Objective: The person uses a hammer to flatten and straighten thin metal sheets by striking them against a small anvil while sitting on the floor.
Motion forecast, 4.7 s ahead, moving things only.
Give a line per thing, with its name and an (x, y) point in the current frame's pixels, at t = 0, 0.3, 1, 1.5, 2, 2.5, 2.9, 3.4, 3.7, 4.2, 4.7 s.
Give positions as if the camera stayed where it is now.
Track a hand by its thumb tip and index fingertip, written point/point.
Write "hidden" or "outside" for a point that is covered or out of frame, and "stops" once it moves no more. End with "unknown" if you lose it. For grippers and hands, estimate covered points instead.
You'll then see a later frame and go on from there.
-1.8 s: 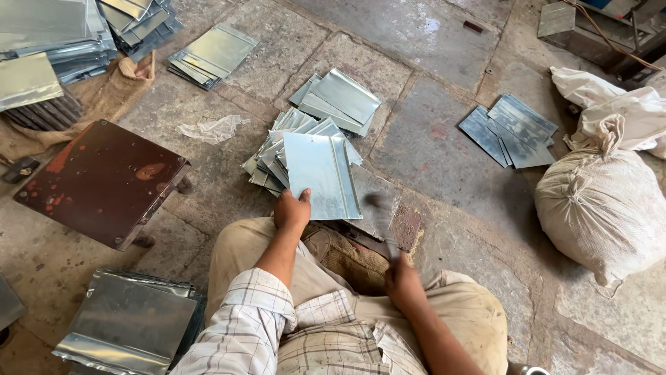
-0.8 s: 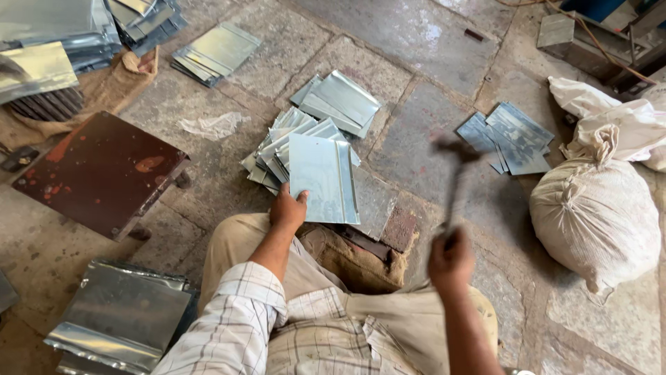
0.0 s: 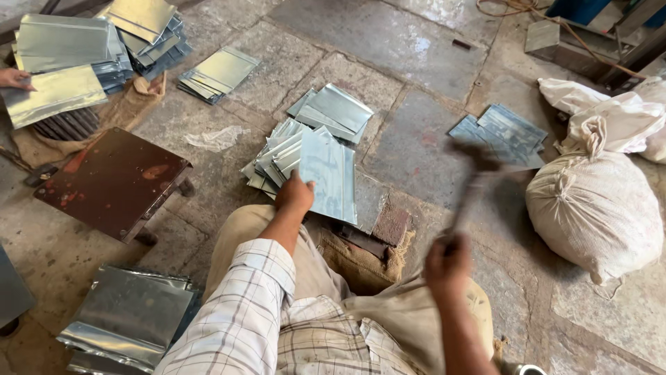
galvanized metal sheet with folded edge: (327, 175) (332, 184) (326, 182) (329, 183) (335, 192) (333, 193) (331, 192) (333, 200) stops
ball-peen hammer: (467, 196) (591, 273) (574, 220) (419, 206) (539, 254) (546, 192) (414, 200) (560, 220) (383, 219) (531, 215) (517, 147)
left hand: (312, 183)/(297, 177) (315, 190)/(299, 184) (309, 190)/(296, 183) (313, 190)/(299, 184) (316, 194)/(303, 187) (313, 201)/(300, 195) (316, 200)/(296, 191) (317, 206)/(299, 187) stops
right hand: (438, 239)/(440, 241) (487, 225)/(488, 225) (490, 200)/(493, 199) (409, 248)/(410, 245) (435, 235)/(435, 227) (491, 220)/(479, 222) (399, 216)/(400, 214) (508, 202)/(491, 191) (395, 224)/(389, 236) (490, 218)/(476, 197) (506, 175)/(481, 174)

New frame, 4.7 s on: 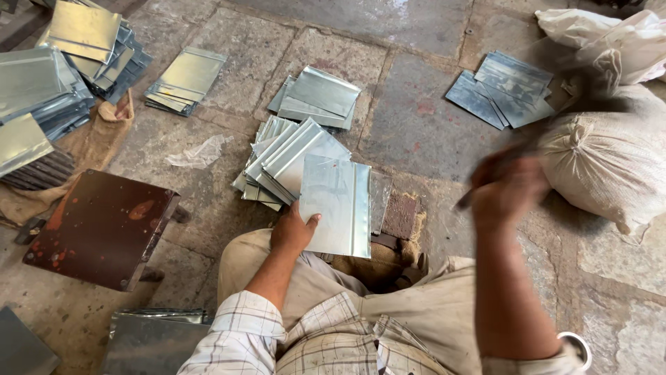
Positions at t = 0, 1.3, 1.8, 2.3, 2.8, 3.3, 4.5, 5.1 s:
galvanized metal sheet with folded edge: (336, 206) (338, 211) (336, 213) (333, 217) (333, 218) (335, 216) (339, 167) (352, 175)
ball-peen hammer: (541, 127) (417, 183) (437, 187) (527, 140) (413, 165) (393, 190) (465, 254) (477, 270)
left hand: (319, 218)/(298, 203) (319, 221)/(300, 208) (313, 224)/(298, 216) (311, 224)/(299, 218) (309, 225)/(298, 220) (313, 223)/(301, 219) (304, 197)/(307, 196) (309, 212)/(314, 210)
right hand: (532, 165)/(499, 164) (419, 200)/(414, 212) (436, 207)/(425, 203) (502, 177)/(474, 167) (421, 186)/(415, 192) (397, 202)/(399, 210) (461, 260)/(450, 266) (467, 270)/(458, 282)

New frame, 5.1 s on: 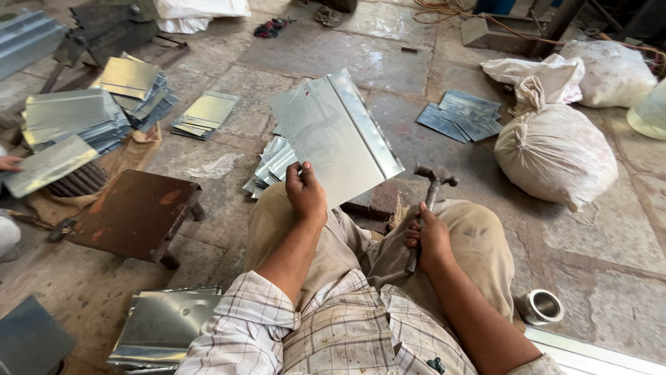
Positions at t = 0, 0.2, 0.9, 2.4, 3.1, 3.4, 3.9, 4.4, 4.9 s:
galvanized metal sheet with folded edge: (335, 138) (315, 141) (199, 107) (254, 97) (266, 102) (302, 115) (305, 182) (303, 175) (305, 171)
ball-peen hammer: (429, 203) (413, 190) (423, 137) (442, 144) (390, 170) (368, 192) (366, 198) (433, 130) (349, 185)
left hand: (306, 165)/(310, 167) (284, 164)/(288, 167) (119, 69)/(128, 94) (212, 81)/(216, 85) (238, 103)/(236, 108) (278, 121)/(277, 123) (281, 179)/(276, 182) (299, 177)/(274, 183) (301, 172)/(275, 180)
right hand: (422, 204)/(417, 215) (408, 200)/(405, 209) (415, 158)/(413, 165) (434, 164)/(433, 167) (383, 174)/(386, 184) (369, 194)/(369, 206) (367, 202)/(363, 208) (414, 146)/(416, 143) (351, 191)/(355, 188)

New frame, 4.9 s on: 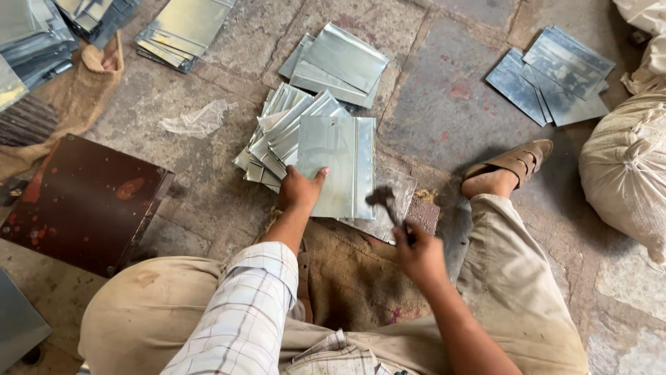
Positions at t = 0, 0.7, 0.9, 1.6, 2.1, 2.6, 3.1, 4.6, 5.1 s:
ball-peen hammer: (395, 218) (410, 215) (525, 224) (583, 266) (449, 202) (396, 220) (445, 237) (460, 198) (409, 205)
right hand: (397, 231)/(403, 223) (411, 236)/(418, 226) (505, 257)/(497, 236) (519, 277)/(509, 256) (444, 232)/(446, 221) (401, 237)/(405, 230) (437, 253)/(432, 233) (460, 223)/(453, 211) (415, 224)/(421, 214)

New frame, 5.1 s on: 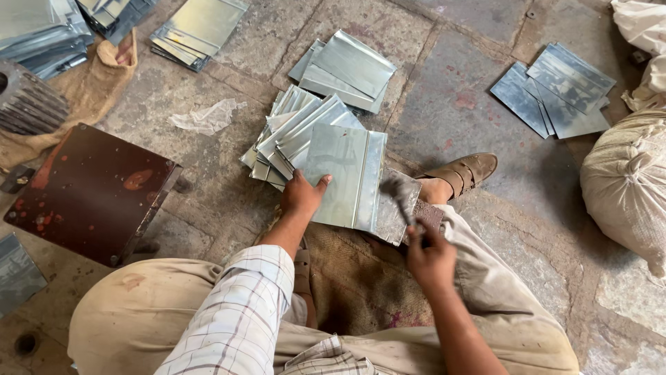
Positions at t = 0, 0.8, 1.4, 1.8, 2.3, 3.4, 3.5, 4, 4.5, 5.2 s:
galvanized metal sheet with folded edge: (343, 177) (342, 178) (344, 183) (342, 186) (341, 187) (337, 186) (338, 190) (338, 192) stops
ball-peen hammer: (407, 213) (490, 193) (440, 193) (404, 219) (479, 238) (453, 200) (495, 231) (440, 189) (402, 207) (415, 195)
left hand: (331, 179)/(299, 174) (331, 180)/(298, 174) (330, 182)/(299, 177) (329, 185)/(296, 175) (328, 187)/(297, 178) (325, 188)/(294, 176) stops
right hand: (412, 232)/(418, 222) (479, 229)/(472, 214) (438, 224)/(441, 212) (403, 232)/(407, 224) (463, 248)/(454, 244) (454, 231)/(450, 217) (480, 253)/(471, 233) (443, 216)/(440, 208) (407, 219)/(407, 214) (413, 219)/(418, 213)

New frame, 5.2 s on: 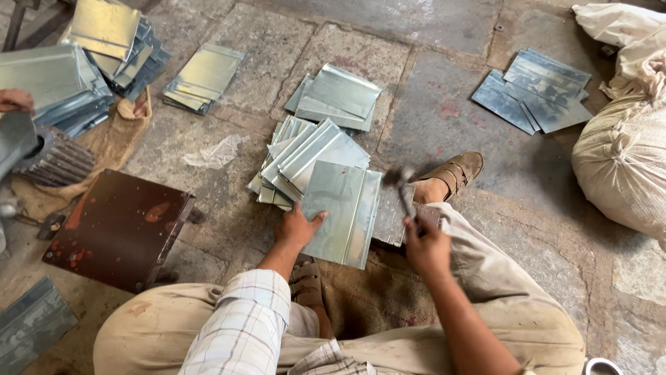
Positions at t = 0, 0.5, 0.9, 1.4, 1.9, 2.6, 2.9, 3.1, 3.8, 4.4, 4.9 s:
ball-peen hammer: (407, 202) (414, 218) (495, 181) (425, 181) (398, 212) (405, 202) (476, 192) (410, 200) (409, 207) (420, 198) (423, 202)
left hand: (325, 214)/(297, 204) (326, 217)/(299, 206) (326, 216)/(299, 204) (327, 215)/(300, 202) (325, 216)/(296, 204) (325, 218)/(297, 204) (326, 220)/(298, 206) (325, 219)/(297, 207) (325, 219)/(301, 206) (323, 219)/(298, 206) (324, 190)/(322, 180)
right hand: (408, 225)/(413, 218) (423, 227)/(421, 219) (480, 219)/(473, 204) (424, 206)/(426, 209) (406, 219)/(408, 214) (406, 218)/(411, 210) (457, 213)/(449, 208) (414, 215)/(416, 210) (410, 218)/(414, 215) (416, 218)/(422, 218) (420, 220)/(425, 222)

